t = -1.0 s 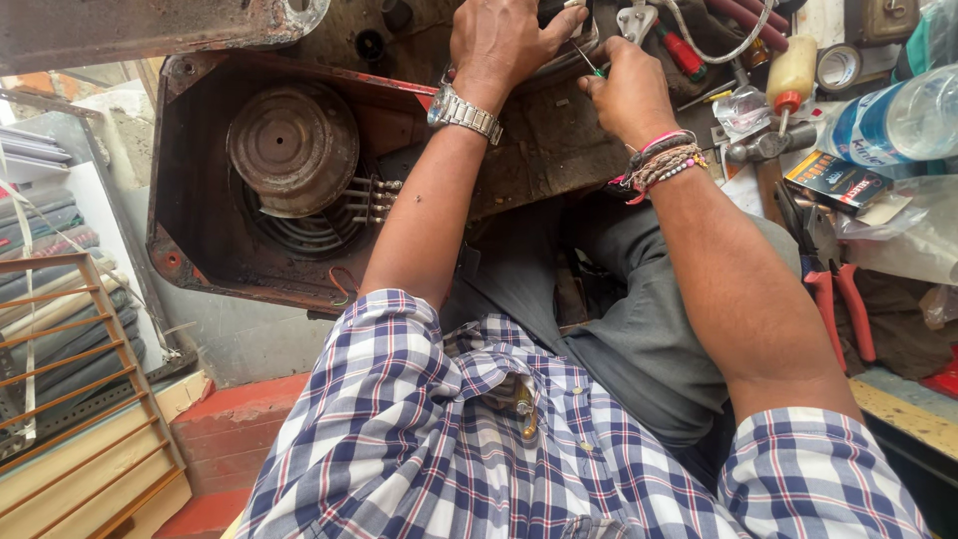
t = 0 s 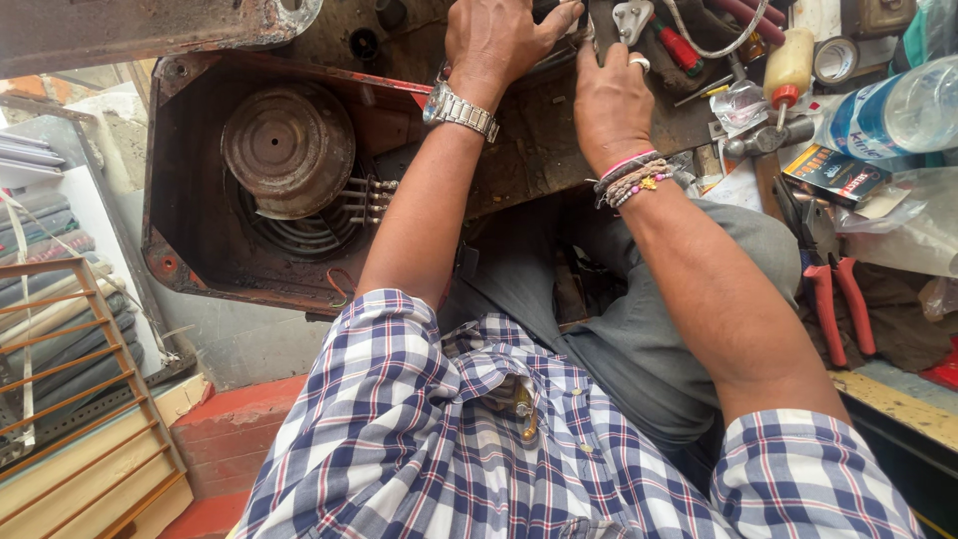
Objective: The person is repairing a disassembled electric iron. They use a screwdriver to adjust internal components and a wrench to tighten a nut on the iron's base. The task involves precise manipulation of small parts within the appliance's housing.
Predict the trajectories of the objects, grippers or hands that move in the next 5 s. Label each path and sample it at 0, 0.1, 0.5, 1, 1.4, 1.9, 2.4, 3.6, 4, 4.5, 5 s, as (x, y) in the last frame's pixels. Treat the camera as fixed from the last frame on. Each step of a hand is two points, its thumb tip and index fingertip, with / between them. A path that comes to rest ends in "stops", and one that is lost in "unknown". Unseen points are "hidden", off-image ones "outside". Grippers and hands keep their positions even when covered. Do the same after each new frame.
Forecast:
small green-handled screwdriver: (588, 36) (588, 35) (590, 33) (588, 40) (578, 58) (606, 80) (649, 118) stops
right hand: (596, 79)/(590, 43) (598, 80)/(590, 50) (601, 79)/(595, 52) (583, 82)/(584, 48) (570, 70)/(562, 64) (618, 85)/(619, 71) (639, 121)/(644, 89) (642, 27)/(645, 24) (666, 16)/(669, 13) (670, 13)/(670, 10) (597, 111)/(592, 101)

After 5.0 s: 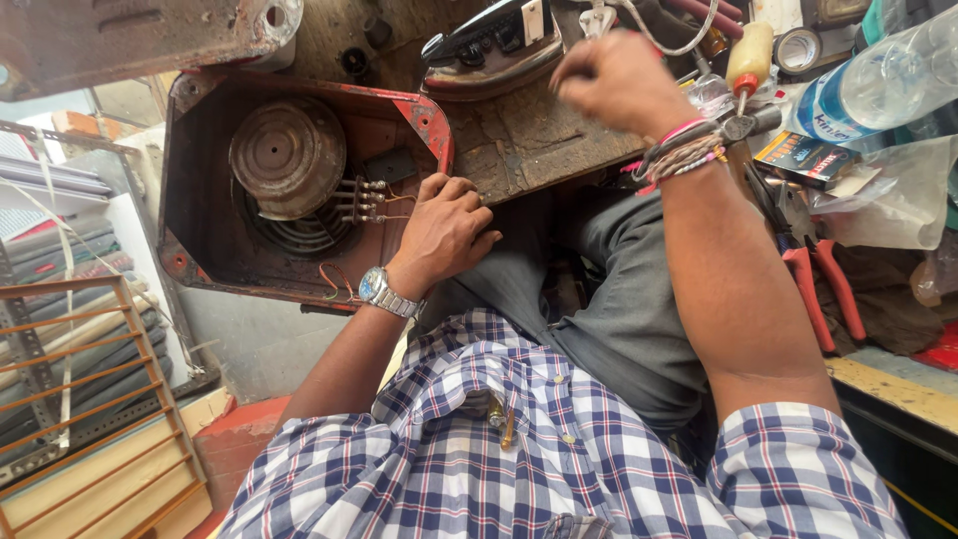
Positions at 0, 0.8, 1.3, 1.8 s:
right hand: (562, 96)/(557, 86) (553, 110)/(558, 95) (596, 26)/(596, 11) outside

